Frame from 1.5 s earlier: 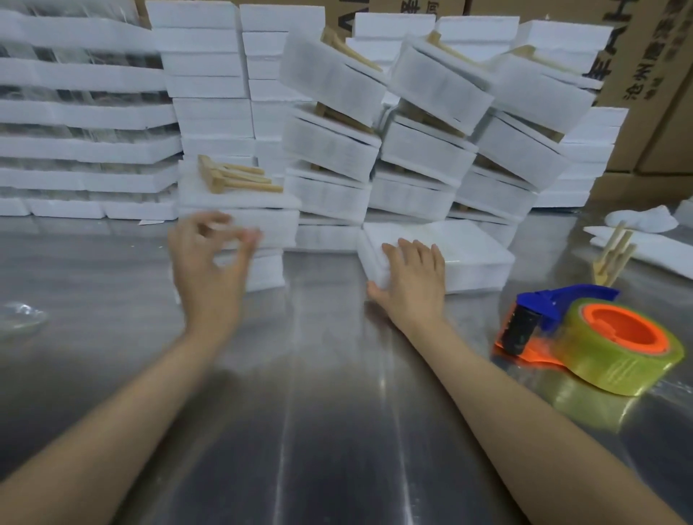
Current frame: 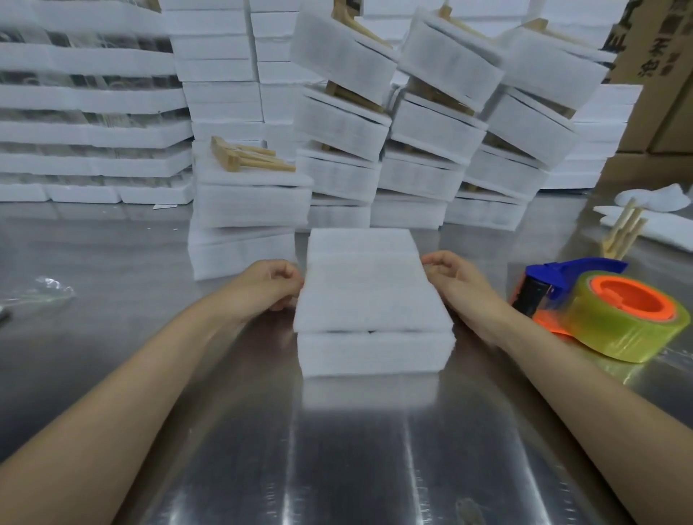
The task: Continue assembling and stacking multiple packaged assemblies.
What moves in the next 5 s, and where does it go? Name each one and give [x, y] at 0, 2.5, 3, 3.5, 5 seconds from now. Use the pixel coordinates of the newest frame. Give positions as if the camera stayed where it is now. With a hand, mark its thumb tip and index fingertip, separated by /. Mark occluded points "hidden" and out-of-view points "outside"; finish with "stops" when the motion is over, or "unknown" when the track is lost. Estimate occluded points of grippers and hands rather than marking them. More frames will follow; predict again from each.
wooden three-peg rack: [622, 235] [622, 235] [590, 188] [545, 120] [360, 264]

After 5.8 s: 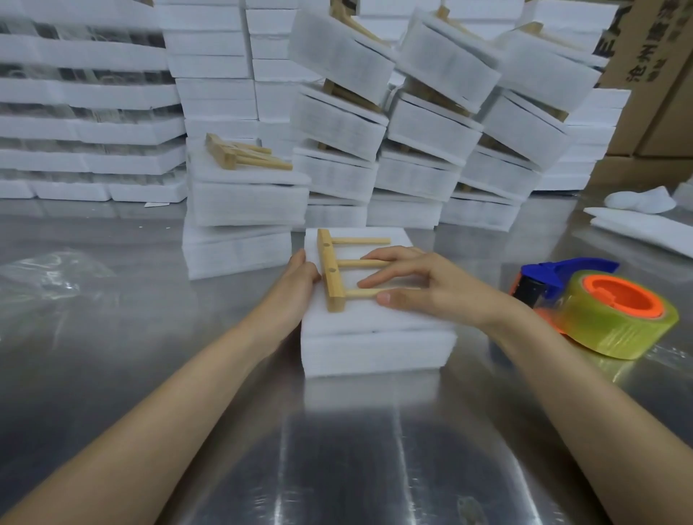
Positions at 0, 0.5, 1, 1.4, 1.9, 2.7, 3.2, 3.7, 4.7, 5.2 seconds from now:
wooden three-peg rack: [355, 266] [393, 271] stops
blue and orange tape dispenser with tape roll: [596, 304] [560, 237] [529, 177] [475, 199] [468, 203] [422, 224] [447, 205] [467, 214] [457, 257] [459, 254]
left hand: [318, 267]/[336, 255] [301, 232]/[320, 236] [343, 242]/[314, 223] [346, 365]/[333, 255] [347, 361]/[345, 266] [311, 195]/[370, 212] [293, 196]/[281, 169] [247, 207]/[224, 202] [314, 280]/[304, 265] [359, 206]/[370, 212]

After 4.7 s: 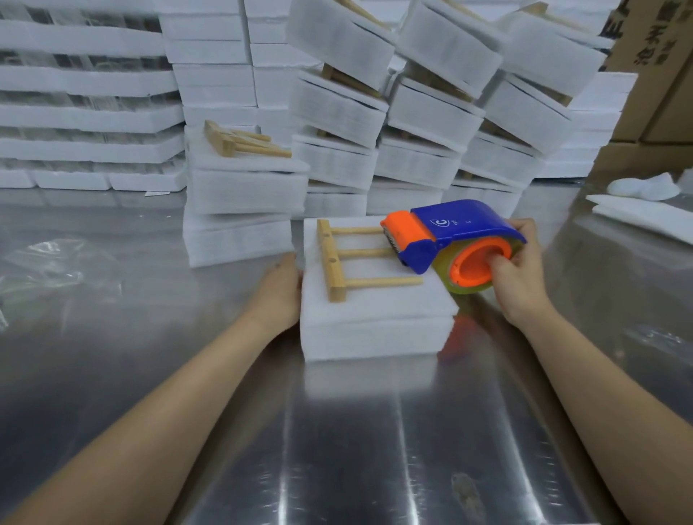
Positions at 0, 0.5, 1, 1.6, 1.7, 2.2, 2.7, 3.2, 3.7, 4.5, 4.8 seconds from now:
white foam box with foam sheet on top: [375, 292] [375, 292] [375, 292] [375, 292] [375, 292] [375, 292] [375, 292] [375, 292] [375, 292] [383, 255] [384, 240]
wooden three-peg rack: [355, 255] [355, 255] [355, 255] [355, 255] [355, 255] [355, 255] [355, 255] [355, 255] [355, 255] [391, 229] [384, 212]
blue and orange tape dispenser with tape roll: [455, 244] [455, 241] [540, 253] [566, 248] [562, 250] [598, 242] [633, 266] stops
left hand: [313, 268]/[304, 253] [358, 192]/[369, 199] [368, 229]/[351, 227] [462, 251]/[450, 259] [465, 254]/[450, 260] [473, 244]/[472, 257] [487, 203]/[481, 255] [477, 209]/[455, 223] [300, 209]/[301, 203] [345, 214]/[354, 204] [317, 211]/[345, 215]
right hand: [487, 255]/[496, 230] [486, 257]/[495, 229] [579, 268]/[578, 216] [608, 269]/[604, 208] [605, 267]/[597, 208] [644, 253]/[647, 215] [584, 229]/[592, 200] [463, 278]/[481, 254] [439, 262]/[443, 241] [417, 268]/[414, 257] [409, 257]/[395, 239]

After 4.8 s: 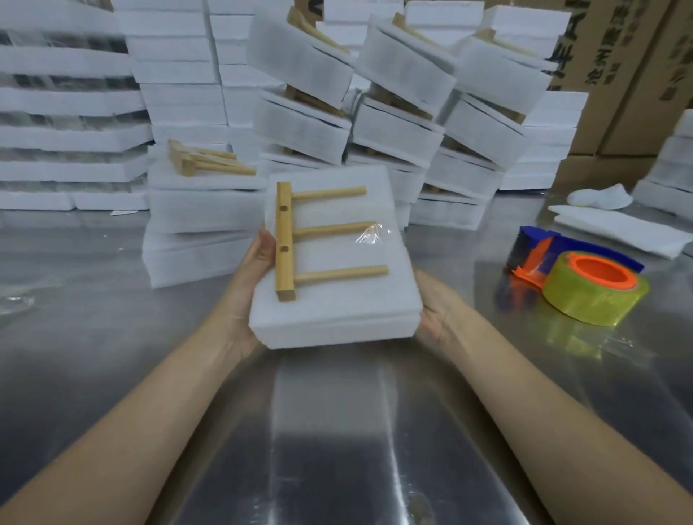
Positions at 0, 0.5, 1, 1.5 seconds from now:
white foam box with foam sheet on top: [335, 258] [335, 255] [343, 273] [352, 265]
wooden three-peg rack: [314, 233] [328, 243] [324, 245] [340, 239]
left hand: [272, 230]/[307, 232] [293, 238]/[291, 217] [272, 234]/[324, 247] [298, 245]/[314, 243]
right hand: [370, 272]/[355, 255] [372, 229]/[347, 246] [387, 230]/[364, 254] [395, 241]/[384, 232]

